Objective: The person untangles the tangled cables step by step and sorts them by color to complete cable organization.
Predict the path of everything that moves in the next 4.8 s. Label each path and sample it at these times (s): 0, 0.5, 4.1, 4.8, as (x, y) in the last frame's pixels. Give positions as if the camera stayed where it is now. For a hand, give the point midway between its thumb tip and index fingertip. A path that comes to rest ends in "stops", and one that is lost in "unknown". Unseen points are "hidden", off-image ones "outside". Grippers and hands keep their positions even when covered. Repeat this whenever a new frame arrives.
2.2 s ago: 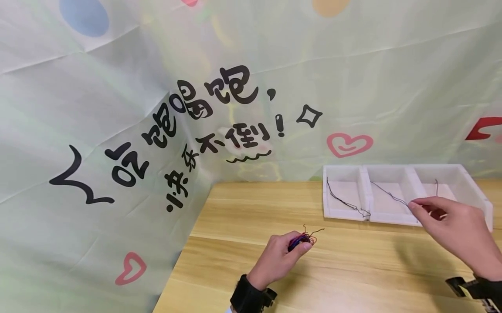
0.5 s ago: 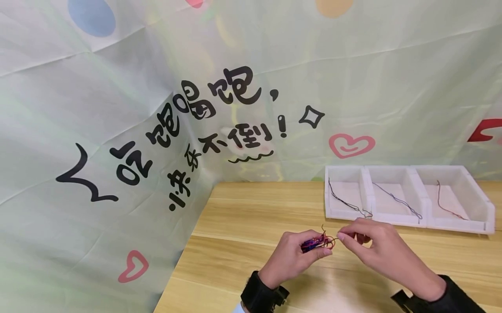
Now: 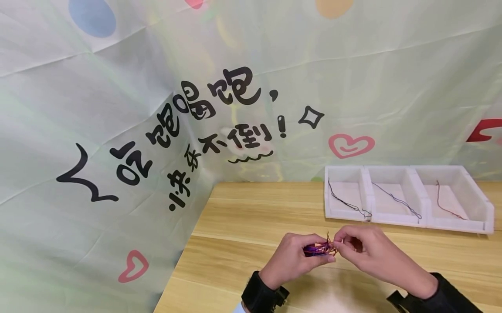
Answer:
tangled bundle of colored wires: (321, 249) (309, 243) (300, 250) (303, 250)
long thin red wire: hidden (345, 233) hidden (463, 214)
left hand: (339, 255) (320, 254) (314, 259) (314, 259)
right hand: (340, 248) (360, 234) unknown

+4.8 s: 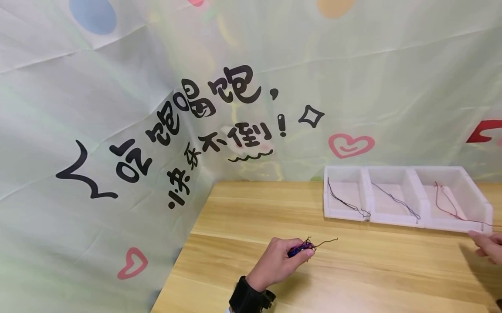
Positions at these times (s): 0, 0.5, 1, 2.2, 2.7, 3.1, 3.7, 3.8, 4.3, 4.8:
tangled bundle of colored wires: (301, 249) (304, 249) (306, 243) (322, 249) (325, 250) (322, 251) (321, 256) (321, 256) (302, 239) (274, 226)
thin black wire: (326, 242) (326, 240) (324, 233) (341, 235) (343, 229) (346, 240) (332, 253) (332, 260) (378, 230) (427, 208)
thin purple wire: hidden hidden hidden hidden hidden hidden hidden hidden (333, 236) (293, 223)
left hand: (312, 258) (319, 257) (321, 249) (335, 251) (337, 258) (330, 260) (330, 264) (330, 264) (314, 249) (286, 235)

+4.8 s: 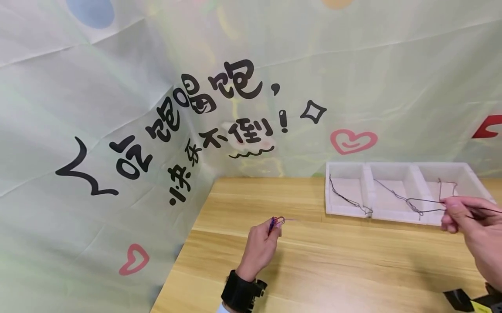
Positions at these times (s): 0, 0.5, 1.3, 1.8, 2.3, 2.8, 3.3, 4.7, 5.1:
tangled bundle of colored wires: (275, 223) (284, 228) (285, 232) (287, 233) (289, 233) (293, 233) (295, 230) (311, 244) (311, 245)
thin black wire: (431, 205) (380, 198) (351, 180) (338, 194) stops
thin purple wire: (295, 220) (313, 227) (318, 234) (320, 234) (324, 235) (327, 235) (322, 228) (330, 222) (326, 237)
left hand: (287, 232) (293, 238) (296, 241) (298, 242) (302, 243) (305, 243) (306, 239) (325, 253) (328, 250)
right hand: (445, 199) (393, 194) (356, 186) (358, 187) (355, 195) (348, 204) (336, 220) (339, 209) (319, 238)

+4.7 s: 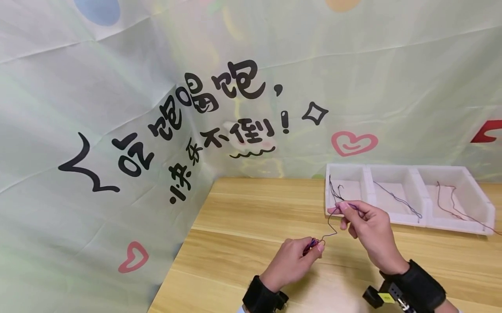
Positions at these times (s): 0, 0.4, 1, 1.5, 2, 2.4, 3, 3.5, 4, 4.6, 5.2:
tangled bundle of colored wires: (311, 244) (311, 245) (301, 237) (302, 239) (302, 240) (301, 240) (300, 241) (297, 241) (304, 241) (320, 240) (327, 243)
thin purple wire: (331, 222) (327, 237) (343, 227) (358, 219) (367, 211) (383, 198) (400, 191) (390, 203) stops
left hand: (326, 253) (328, 250) (317, 244) (317, 247) (316, 248) (319, 249) (316, 248) (314, 248) (322, 247) (337, 248) (344, 253)
right hand: (340, 210) (320, 238) (338, 237) (350, 229) (362, 220) (379, 207) (396, 198) (400, 182) (391, 194) (372, 216) (351, 232)

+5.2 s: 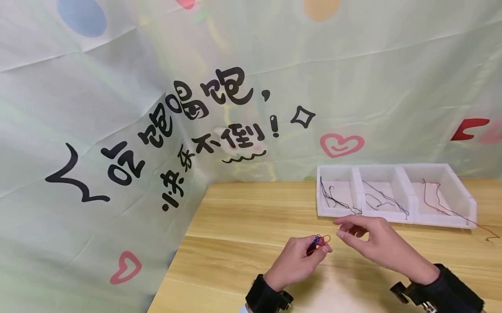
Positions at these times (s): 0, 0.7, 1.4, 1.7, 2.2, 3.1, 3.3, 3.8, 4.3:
tangled bundle of colored wires: (318, 243) (312, 245) (281, 230) (297, 236) (313, 249) (298, 239) stops
thin red wire: hidden hidden (326, 241) (324, 258) (318, 270) (371, 220) (373, 219) (385, 210) (410, 193)
left hand: (334, 252) (325, 251) (294, 239) (309, 246) (325, 256) (308, 251) stops
right hand: (340, 232) (326, 252) (355, 247) (339, 250) (319, 251) (394, 221) (397, 220) (410, 213) (436, 196)

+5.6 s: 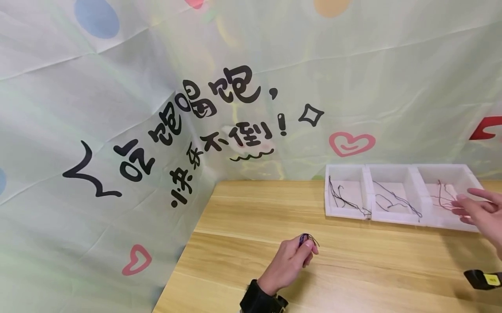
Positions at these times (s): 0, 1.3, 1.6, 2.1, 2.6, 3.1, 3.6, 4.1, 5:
tangled bundle of colored wires: (306, 239) (310, 239) (314, 240) (315, 247) (316, 249) (323, 248) (324, 250) (325, 250) (303, 237)
thin purple wire: hidden hidden hidden hidden hidden (333, 248) (351, 224) (344, 245) (352, 235)
left hand: (319, 250) (319, 247) (326, 249) (333, 254) (337, 257) (338, 258) (332, 251) (335, 255) (310, 242)
right hand: (468, 188) (398, 210) (380, 217) (349, 236) (330, 245) (339, 249) (373, 218) (355, 241) (370, 237)

